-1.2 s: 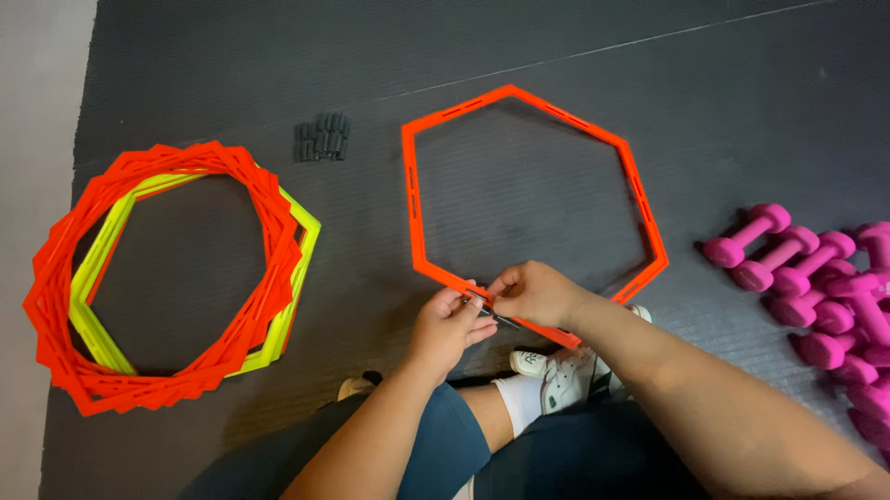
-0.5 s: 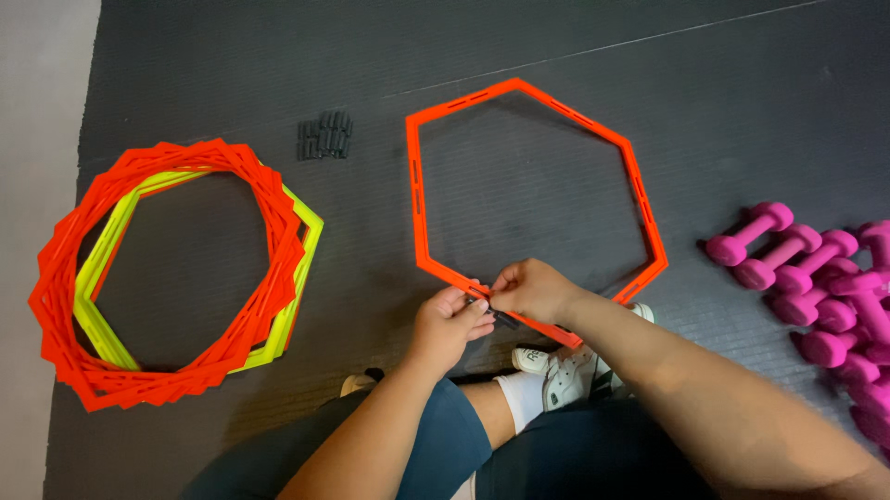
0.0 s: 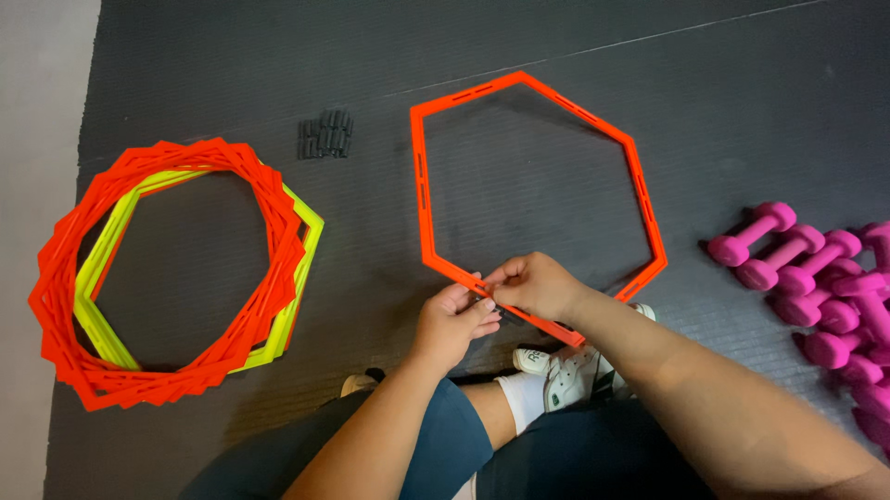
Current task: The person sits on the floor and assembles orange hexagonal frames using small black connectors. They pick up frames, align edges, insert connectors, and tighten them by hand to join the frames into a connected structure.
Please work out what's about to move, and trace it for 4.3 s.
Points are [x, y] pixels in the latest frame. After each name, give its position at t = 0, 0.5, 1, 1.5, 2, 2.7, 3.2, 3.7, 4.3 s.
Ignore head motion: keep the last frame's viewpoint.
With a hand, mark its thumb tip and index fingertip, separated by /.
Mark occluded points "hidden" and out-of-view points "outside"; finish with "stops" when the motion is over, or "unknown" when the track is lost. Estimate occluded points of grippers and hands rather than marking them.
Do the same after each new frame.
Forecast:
orange hexagonal frame: [537, 208] [537, 207] [537, 209] [538, 207] [538, 208] [537, 209] [542, 203] [543, 217] [516, 224]
small black connector: [491, 304] [487, 302] [486, 301] [485, 301] [486, 302] [482, 300] [478, 293] [459, 295] [421, 214]
left hand: [491, 302]/[479, 275] [494, 306]/[482, 284] [496, 303]/[481, 278] [497, 302]/[480, 275] [494, 305]/[479, 279] [495, 303]/[487, 290] [494, 302]/[475, 299] [474, 292]/[458, 295] [395, 226]/[389, 222]
right hand: [492, 295]/[485, 287] [484, 298]/[488, 291] [487, 290]/[483, 285] [488, 289]/[483, 285] [481, 289]/[486, 288] [480, 289]/[488, 288] [484, 288]/[485, 285] [484, 293]/[475, 289] [423, 199]/[431, 196]

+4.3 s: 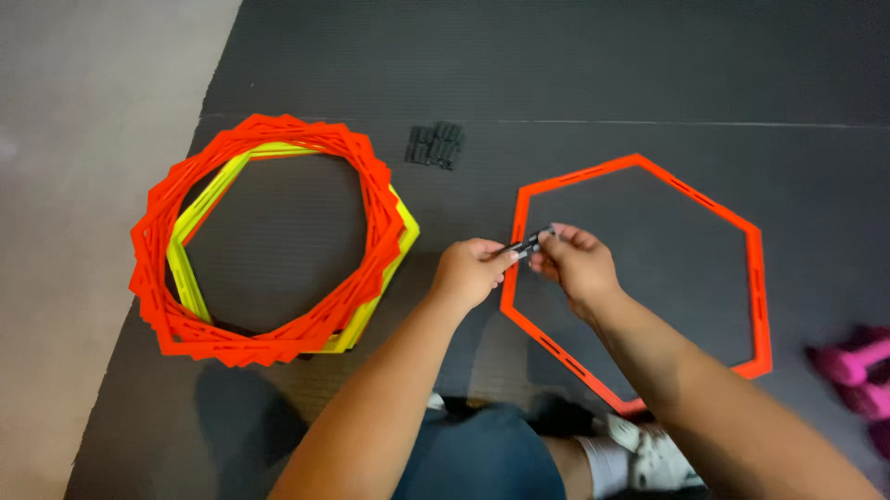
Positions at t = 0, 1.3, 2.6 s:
orange hexagonal frame: [636, 282] [637, 285] [233, 241]
small black connector: [526, 244] [444, 147] [444, 147]
left hand: [511, 253]/[501, 246] [518, 302]/[503, 288] [137, 309]/[122, 303]
right hand: [542, 232]/[547, 230] [725, 331]/[741, 336] [389, 219]/[398, 211]

